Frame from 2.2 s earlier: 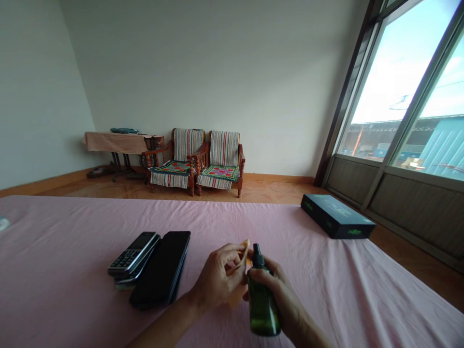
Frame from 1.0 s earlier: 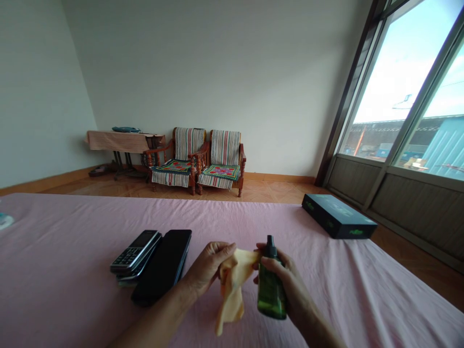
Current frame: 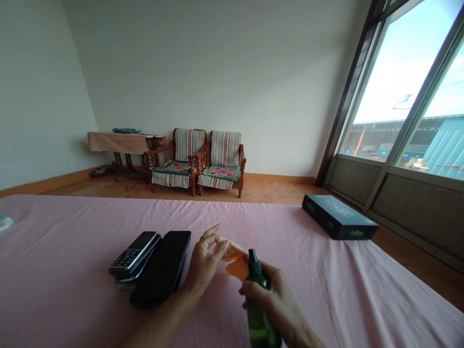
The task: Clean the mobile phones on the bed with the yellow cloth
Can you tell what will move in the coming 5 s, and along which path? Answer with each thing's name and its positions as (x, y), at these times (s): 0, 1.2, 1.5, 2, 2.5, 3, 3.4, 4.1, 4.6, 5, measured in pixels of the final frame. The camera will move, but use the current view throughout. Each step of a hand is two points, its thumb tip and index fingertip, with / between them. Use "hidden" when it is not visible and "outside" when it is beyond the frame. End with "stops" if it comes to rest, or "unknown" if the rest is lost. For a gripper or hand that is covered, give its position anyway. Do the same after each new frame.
green spray bottle: (261, 309) (269, 309) (275, 302) (275, 299) (274, 305) (273, 304) (273, 308) (270, 295) (266, 293) (263, 277)
yellow cloth: (235, 258) (228, 276) (234, 275) (235, 274) (239, 276) (242, 269) (245, 261) (245, 270) (243, 269) (228, 247)
left hand: (231, 241)/(229, 246) (227, 239)/(222, 247) (233, 247)/(235, 255) (228, 250)/(226, 247) (228, 248)/(227, 252) (253, 272)/(254, 269) (248, 264)/(250, 264) (248, 264)/(253, 255) (240, 253)/(247, 254) (225, 242)/(227, 239)
right hand: (244, 284)/(242, 269) (258, 284)/(248, 264) (264, 276)/(255, 259) (258, 274)/(254, 259) (256, 273)/(257, 277) (256, 269)/(254, 261) (256, 273)/(251, 261) (258, 262)/(256, 251) (253, 270)/(255, 250) (255, 270)/(260, 240)

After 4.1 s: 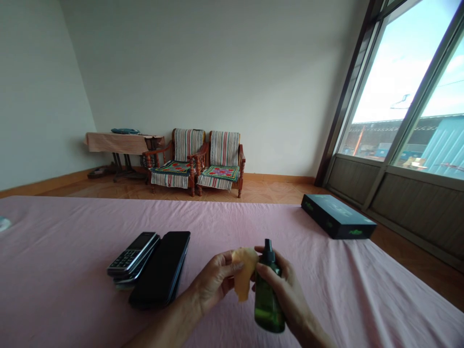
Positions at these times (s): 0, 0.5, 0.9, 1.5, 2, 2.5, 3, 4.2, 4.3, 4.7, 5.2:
green spray bottle: (269, 295) (265, 293) (262, 277) (264, 275) (264, 275) (265, 275) (260, 275) (263, 276) (265, 276) (267, 278) (251, 244)
yellow cloth: (244, 270) (242, 268) (227, 247) (225, 245) (224, 244) (224, 245) (224, 245) (227, 250) (227, 249) (225, 249) (222, 254)
left hand: (247, 264)/(253, 255) (239, 253)/(246, 254) (224, 242)/(226, 239) (218, 239)/(222, 235) (215, 240)/(219, 234) (215, 241)/(219, 233) (215, 241)/(219, 235) (220, 242)/(226, 237) (220, 242)/(226, 236) (218, 242)/(223, 235) (216, 242)/(222, 236)
right hand: (257, 262)/(256, 251) (252, 270)/(254, 250) (254, 270)/(259, 240) (256, 266)/(260, 241) (257, 265)/(261, 241) (257, 263)/(263, 242) (254, 269)/(256, 244) (256, 267)/(261, 246) (257, 266)/(262, 244) (258, 265)/(270, 239) (243, 234)/(251, 222)

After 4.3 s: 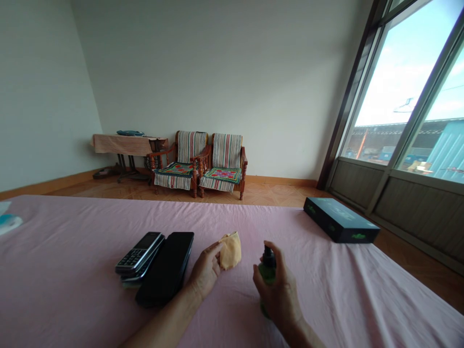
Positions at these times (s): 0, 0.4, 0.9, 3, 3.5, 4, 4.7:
green spray bottle: (268, 276) (270, 278) (254, 246) (238, 217) stops
yellow cloth: (230, 250) (228, 250) (225, 255) hidden (229, 258) (235, 266) (240, 270)
right hand: (260, 268)/(265, 246) (261, 266)/(273, 241) (246, 236)/(254, 224) (238, 213)/(240, 209) (242, 236)/(235, 244) (243, 260)/(238, 263) (247, 259)/(243, 260)

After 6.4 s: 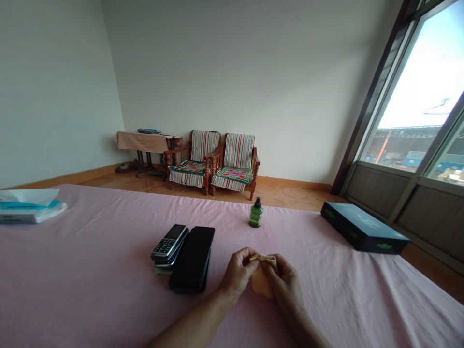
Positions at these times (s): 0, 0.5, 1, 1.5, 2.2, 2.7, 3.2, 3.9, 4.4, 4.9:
yellow cloth: (262, 274) (268, 272) (265, 268) (255, 255) (270, 257) (267, 262) (264, 262) (274, 259) (265, 265) (255, 268)
left hand: (263, 260)/(260, 259) (266, 262)/(259, 261) (260, 253)/(257, 257) (248, 244)/(247, 237) (264, 265)/(262, 254) (263, 259)/(259, 263) (257, 265)/(260, 265) (264, 278)/(273, 260) (253, 295)/(260, 277) (250, 268)/(245, 273)
right hand: (263, 261)/(263, 264) (267, 260)/(263, 262) (269, 258)/(268, 248) (266, 277)/(267, 241) (273, 262)/(268, 254) (270, 259)/(270, 263) (263, 263)/(262, 265) (271, 257)/(268, 255) (265, 262)/(262, 263) (263, 270)/(260, 259)

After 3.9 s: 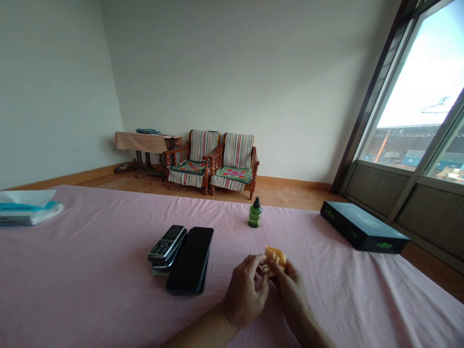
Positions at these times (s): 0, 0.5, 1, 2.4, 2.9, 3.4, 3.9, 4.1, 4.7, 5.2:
yellow cloth: (273, 260) (264, 266) (254, 269) (243, 289) (247, 281) (246, 277) (248, 282) (250, 272) (248, 280) (252, 278)
left hand: (263, 279)/(272, 260) (252, 296)/(259, 278) (248, 269)/(244, 274) (238, 265)/(239, 268) (241, 265)/(238, 270) (243, 266)/(241, 272) (248, 278)/(248, 274) (238, 273)/(241, 259) (195, 281)/(194, 260) (192, 274)/(194, 256)
right hand: (270, 258)/(267, 255) (264, 263)/(261, 264) (261, 271)/(259, 259) (252, 298)/(235, 284) (259, 286)/(247, 275) (254, 286)/(243, 274) (252, 287)/(242, 280) (257, 282)/(248, 276) (256, 289)/(252, 294) (252, 278)/(259, 293)

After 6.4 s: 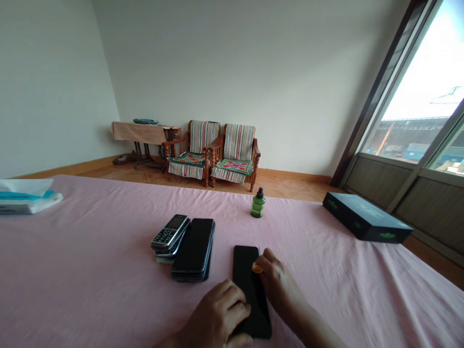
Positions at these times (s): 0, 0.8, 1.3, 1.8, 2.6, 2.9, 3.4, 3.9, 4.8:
yellow cloth: (257, 268) (257, 254) (255, 254) (241, 251) (238, 250) (239, 250) (236, 254) (235, 262) (246, 280)
left hand: outside/(253, 319) outside/(253, 319) outside/(245, 317) (243, 347)/(244, 314) outside/(246, 314) outside/(246, 313) outside/(247, 314) (238, 347)/(235, 315) outside/(239, 287)
right hand: (266, 267)/(257, 274) (264, 256)/(258, 264) (261, 257)/(255, 265) (250, 250)/(243, 258) (247, 251)/(240, 258) (245, 251)/(238, 259) (242, 254)/(235, 261) (240, 260)/(234, 269) (252, 281)/(243, 291)

